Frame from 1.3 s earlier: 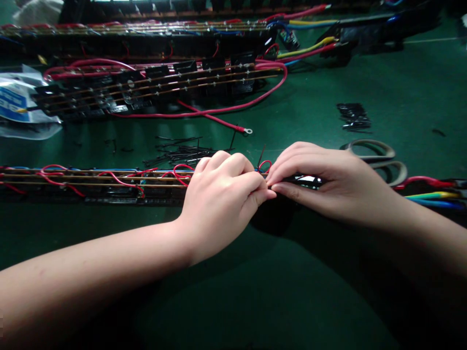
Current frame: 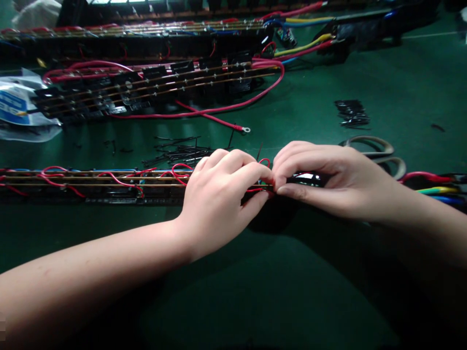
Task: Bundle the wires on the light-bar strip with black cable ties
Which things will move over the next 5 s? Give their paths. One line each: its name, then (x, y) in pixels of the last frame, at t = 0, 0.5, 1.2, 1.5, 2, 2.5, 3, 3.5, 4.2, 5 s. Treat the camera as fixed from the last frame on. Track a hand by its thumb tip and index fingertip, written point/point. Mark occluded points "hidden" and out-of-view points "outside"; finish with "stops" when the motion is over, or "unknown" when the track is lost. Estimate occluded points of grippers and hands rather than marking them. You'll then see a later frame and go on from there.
grey-handled scissors: (372, 153) (372, 153) (372, 153) (372, 153) (372, 153) (372, 153) (372, 153) (344, 163) (415, 137) (366, 226)
black cable tie: (272, 186) (269, 191) (266, 194) (265, 192) (264, 192) (265, 191) (263, 191) (265, 189) (262, 197) (261, 200)
left hand: (263, 185)/(264, 182) (255, 185)/(258, 194) (263, 203)/(262, 207) (268, 211)/(264, 212) (263, 210)/(257, 214) (267, 210)/(264, 211) (262, 209)/(257, 215) (256, 214)/(257, 218) (261, 220)/(259, 222) (263, 233)/(260, 225)
right hand: (277, 196)/(277, 194) (285, 198)/(287, 200) (274, 197)/(262, 182) (270, 190)/(262, 181) (269, 187)/(262, 181) (269, 186)/(262, 180) (267, 187)/(262, 181) (364, 151)/(349, 146) (389, 160)/(394, 141) (376, 247)/(388, 247)

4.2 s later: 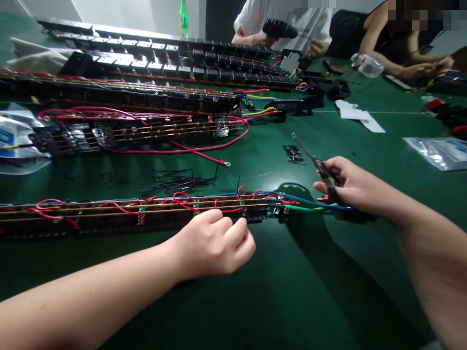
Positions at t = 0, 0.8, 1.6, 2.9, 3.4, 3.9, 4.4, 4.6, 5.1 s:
grey-handled scissors: (323, 172) (308, 228) (306, 231) (269, 238) stops
black cable tie: hidden hidden hidden (200, 218) (190, 228) (185, 215) (193, 190) (194, 186) (190, 197)
left hand: (245, 232)/(244, 234) (247, 242)/(244, 237) (249, 247)/(244, 241) (196, 236)/(194, 238) (200, 264)/(206, 257) (199, 241)/(206, 237) (186, 208)/(190, 202) (178, 206)/(186, 198) (178, 207)/(187, 200)
right hand: (314, 185)/(316, 173) (312, 239)/(323, 242) (296, 249)/(321, 236) (198, 213)/(220, 219) (184, 240)/(193, 238) (177, 210)/(182, 204) (185, 176)/(194, 172) (190, 167)/(200, 164) (186, 188)/(197, 185)

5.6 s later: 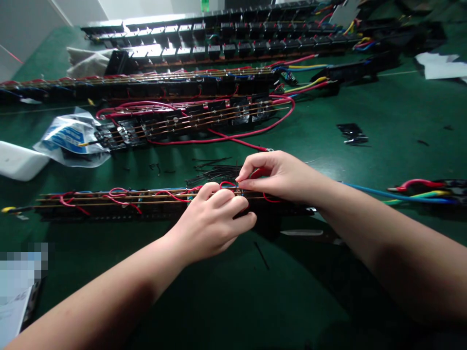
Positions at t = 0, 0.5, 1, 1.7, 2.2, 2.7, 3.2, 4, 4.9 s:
left hand: (241, 216)/(251, 214) (245, 214)/(248, 214) (242, 216)/(251, 214) (241, 216)/(249, 219) (243, 208)/(252, 211) (239, 196)/(231, 195) (237, 197)/(233, 192) (237, 199)/(227, 191) (233, 197)/(237, 194)
right hand: (239, 186)/(241, 184) (236, 188)/(239, 186) (238, 189)/(236, 180) (238, 189)/(241, 185) (241, 192)/(243, 188) (247, 194)/(243, 190) (246, 193)/(244, 189) (244, 194)/(242, 192) (246, 192)/(259, 202)

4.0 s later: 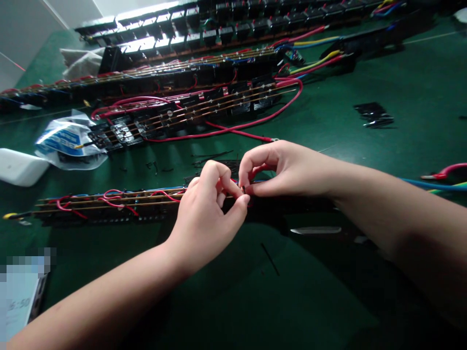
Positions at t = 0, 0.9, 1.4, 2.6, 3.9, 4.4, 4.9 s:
grey-handled scissors: (343, 233) (343, 233) (343, 233) (343, 233) (362, 230) (369, 229) (357, 252)
black cable tie: (243, 190) (245, 193) (244, 193) (243, 201) (243, 194) (244, 195) (245, 209)
left hand: (239, 196)/(227, 189) (235, 195)/(239, 191) (232, 196)/(235, 199) (240, 208)/(252, 206) (251, 222)/(250, 227) (256, 222)/(260, 225) (250, 227)/(247, 238)
right hand: (246, 191)/(243, 189) (248, 188)/(263, 200) (248, 189)/(262, 198) (243, 204)/(240, 204) (412, 243)/(385, 226) (402, 241)/(387, 232) (362, 286)/(375, 272)

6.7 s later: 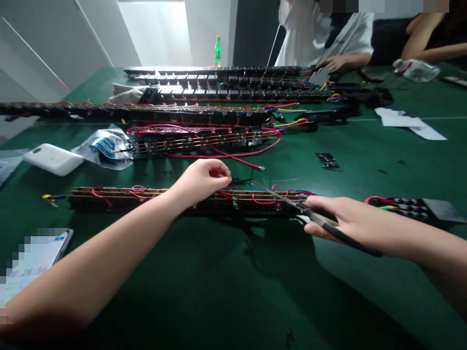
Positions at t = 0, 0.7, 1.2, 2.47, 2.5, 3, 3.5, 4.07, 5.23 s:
grey-handled scissors: (314, 217) (282, 204) (275, 202) (316, 197) (316, 197) (316, 198) (310, 194) (306, 203) (286, 252)
black cable tie: (235, 197) (236, 184) (232, 185) hidden hidden hidden hidden hidden hidden
black cable tie tail: (271, 184) (271, 184) (271, 184) (276, 184) (276, 184) (275, 184) (274, 183) (299, 162) hidden
left hand: (230, 180)/(228, 179) (239, 173)/(236, 169) (237, 175)/(240, 158) (275, 176)/(275, 177) (275, 177)/(275, 177) (276, 178)/(277, 174) (273, 177)/(275, 175) (293, 156)/(291, 153) (340, 183)/(346, 162)
right hand: (297, 227)/(309, 225) (269, 216)/(293, 217) (271, 212)/(282, 213) (319, 211)/(328, 206) (318, 212)/(327, 206) (316, 210)/(330, 206) (306, 210)/(321, 203) (326, 211)/(328, 208) (283, 273)/(291, 270)

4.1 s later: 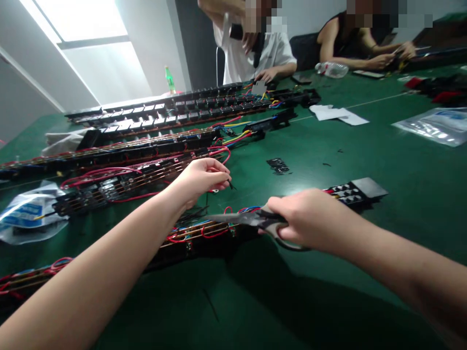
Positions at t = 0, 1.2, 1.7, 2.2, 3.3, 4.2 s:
grey-handled scissors: (257, 220) (251, 281) (250, 283) (247, 273) (245, 241) (293, 268)
left hand: (230, 176)/(227, 173) (290, 185)/(290, 163) (287, 173)/(279, 155) (178, 309)/(191, 276) (201, 303)/(200, 285) (252, 192)/(245, 192)
right hand: (275, 224)/(277, 220) (248, 311)/(257, 303) (251, 306)/(258, 302) (263, 274)/(261, 267) (260, 259)/(257, 257) (288, 300)/(295, 282)

